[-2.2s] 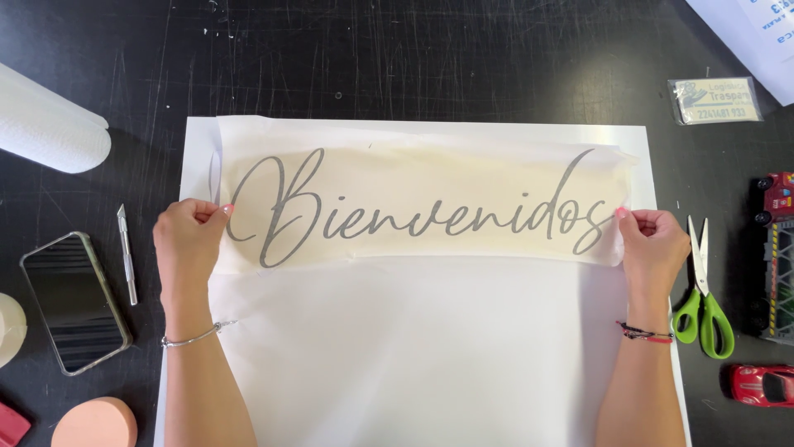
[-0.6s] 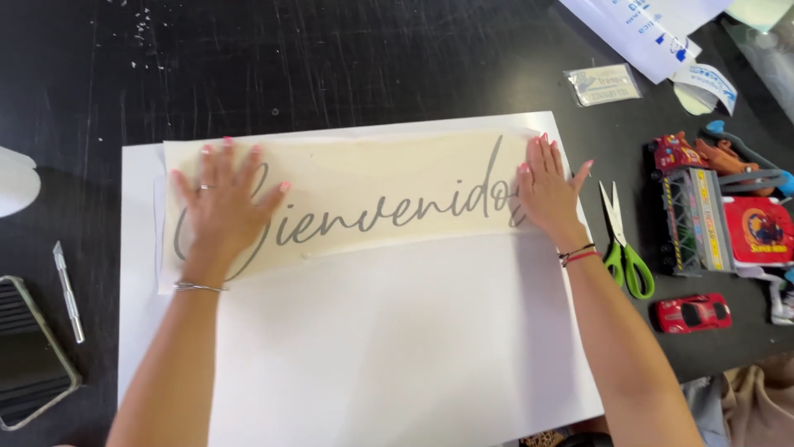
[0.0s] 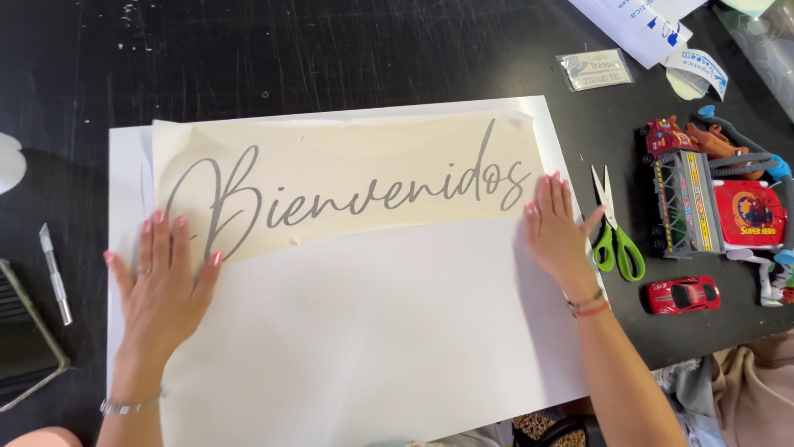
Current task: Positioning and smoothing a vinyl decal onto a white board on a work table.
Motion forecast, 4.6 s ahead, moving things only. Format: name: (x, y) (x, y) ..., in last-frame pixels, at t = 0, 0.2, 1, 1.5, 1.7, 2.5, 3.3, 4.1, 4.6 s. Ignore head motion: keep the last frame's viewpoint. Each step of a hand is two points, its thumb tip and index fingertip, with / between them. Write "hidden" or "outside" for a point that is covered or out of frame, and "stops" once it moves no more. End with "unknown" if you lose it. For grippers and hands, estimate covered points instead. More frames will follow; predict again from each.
"Bienvenidos" vinyl decal sheet: (354, 178) (354, 178) (354, 178) (354, 178) (354, 178) (354, 178) (354, 178) (362, 158) (362, 157)
large white board: (347, 268) (347, 268) (347, 268) (347, 268) (347, 268) (347, 268) (357, 253) (358, 241) (358, 241)
left hand: (218, 258)/(186, 218) (214, 290)/(179, 249) (221, 299)/(170, 262) (221, 303)/(172, 267) (221, 301)/(171, 265) (206, 302)/(140, 276) (191, 282)/(139, 261) (157, 218)/(154, 238) (164, 211)/(146, 232)
right hand: (531, 205)/(542, 173) (538, 226)/(543, 197) (539, 235)/(546, 209) (540, 232)/(546, 204) (540, 230)/(547, 203) (566, 223)/(575, 199) (560, 215)/(568, 194) (539, 163)/(543, 174) (546, 152)/(556, 159)

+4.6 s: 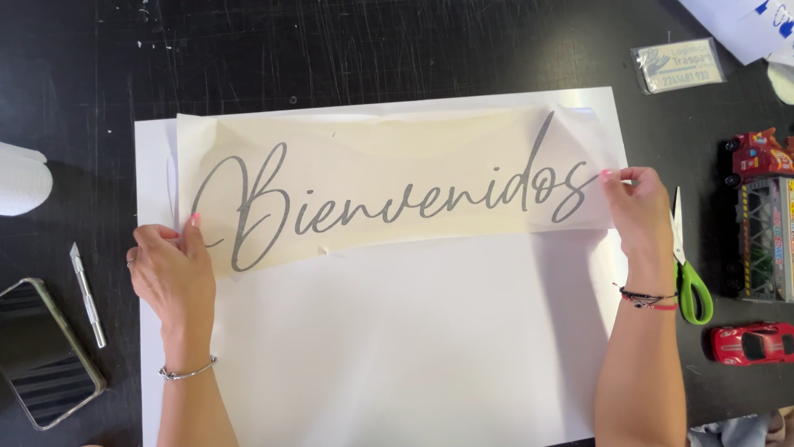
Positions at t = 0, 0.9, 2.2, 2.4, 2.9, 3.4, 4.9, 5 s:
"Bienvenidos" vinyl decal sheet: (399, 179) (407, 182) (411, 167) (393, 176) (388, 182) stops
left hand: (192, 221)/(175, 243) (192, 222)/(180, 248) (264, 219)/(233, 184) (262, 223)/(220, 184) (257, 227)/(220, 186) (257, 227)/(222, 186) (183, 238)/(175, 211) (183, 239)/(175, 212)
right hand: (609, 173)/(620, 179) (630, 166)/(635, 187) (678, 155)/(692, 150) (609, 180)/(620, 182) (591, 192)/(600, 202) stops

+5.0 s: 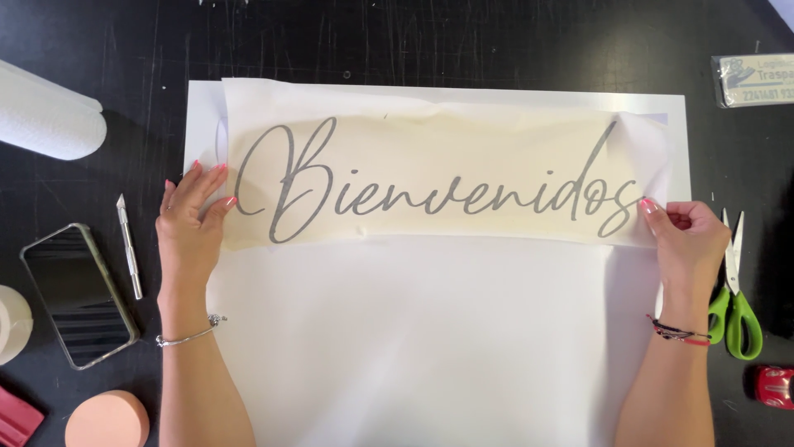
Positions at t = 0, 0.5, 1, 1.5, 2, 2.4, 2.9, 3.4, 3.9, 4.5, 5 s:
left hand: (228, 200)/(224, 171) (228, 200)/(224, 172) (265, 201)/(262, 170) (513, 185)/(510, 134) (520, 198)/(524, 127) (537, 198)/(526, 126) (532, 196)/(518, 129) (375, 162)/(334, 109) (444, 189)/(399, 137) (442, 189)/(411, 140) (444, 191)/(410, 139)
right hand: (645, 202)/(657, 211) (646, 202)/(658, 211) (646, 203)/(659, 214) (642, 201)/(655, 213) (527, 165)/(523, 136) (615, 140)/(635, 111) (613, 190)/(641, 161) (615, 186)/(637, 162) (413, 102)/(419, 97) (425, 90)/(424, 94) (505, 86)/(509, 88)

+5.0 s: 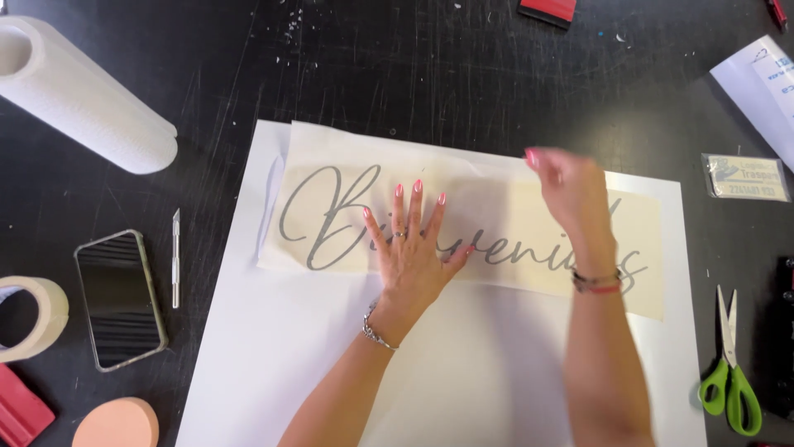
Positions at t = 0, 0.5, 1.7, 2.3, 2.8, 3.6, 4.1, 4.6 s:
left hand: (468, 246)/(441, 196) (441, 234)/(436, 197) (315, 219)/(290, 184) (243, 246)/(247, 218) (223, 257)/(225, 220) (245, 247)/(240, 222) (243, 241)/(237, 217) (265, 233)/(253, 210)
right hand: (530, 161)/(532, 163) (447, 207)/(449, 178) (622, 254)/(641, 231) (703, 286)/(701, 268) (698, 282)/(706, 267) (695, 282)/(702, 266) (685, 270)/(695, 261) (656, 249)/(666, 237)

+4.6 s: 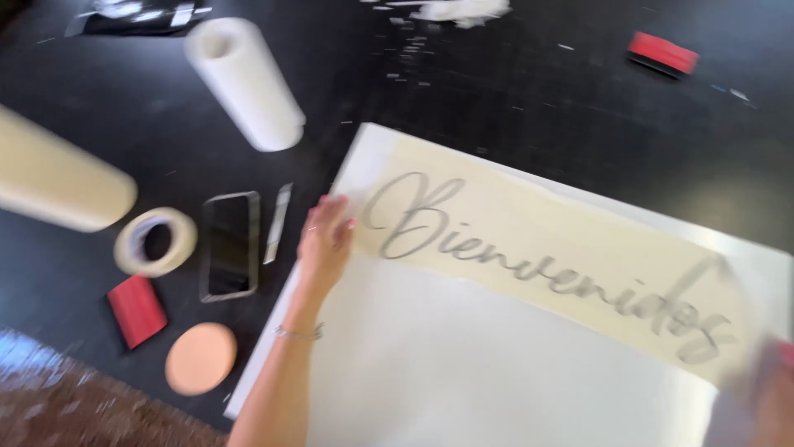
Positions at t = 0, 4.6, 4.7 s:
large white board: (515, 341) (503, 326) (503, 326)
right hand: (751, 328)/(767, 318) (699, 330)/(720, 310) (702, 331)/(723, 308)

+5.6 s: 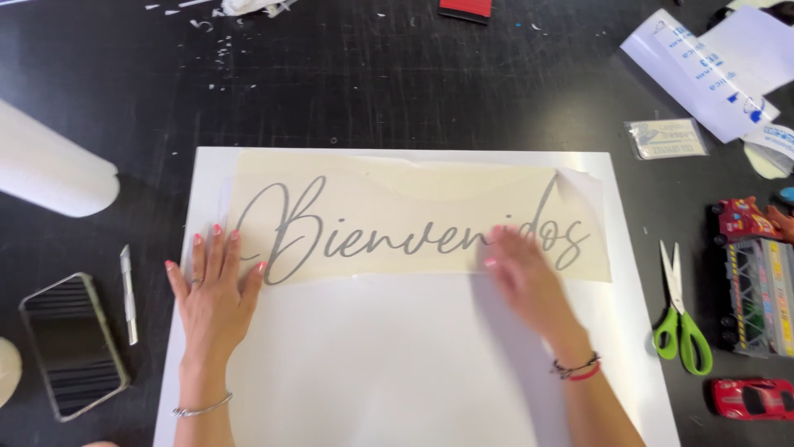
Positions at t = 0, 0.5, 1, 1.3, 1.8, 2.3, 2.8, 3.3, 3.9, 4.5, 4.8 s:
left hand: (262, 267)/(237, 236) (266, 264)/(243, 233) (266, 265)/(243, 234) (263, 265)/(241, 235) (259, 267)/(230, 233) (259, 265)/(226, 235) (256, 263)/(224, 233) (254, 327)/(232, 292) (256, 445)/(220, 407) outside/(295, 407) outside/(430, 411)
right hand: (491, 265)/(485, 242) (440, 208)/(438, 181) (365, 199)/(363, 171) (363, 202)/(364, 176) (596, 240)/(595, 218) (607, 233)/(613, 213) (608, 239)/(614, 220) (563, 295)/(584, 265) (648, 430)/(682, 406) (564, 431)/(593, 391) outside/(459, 438)

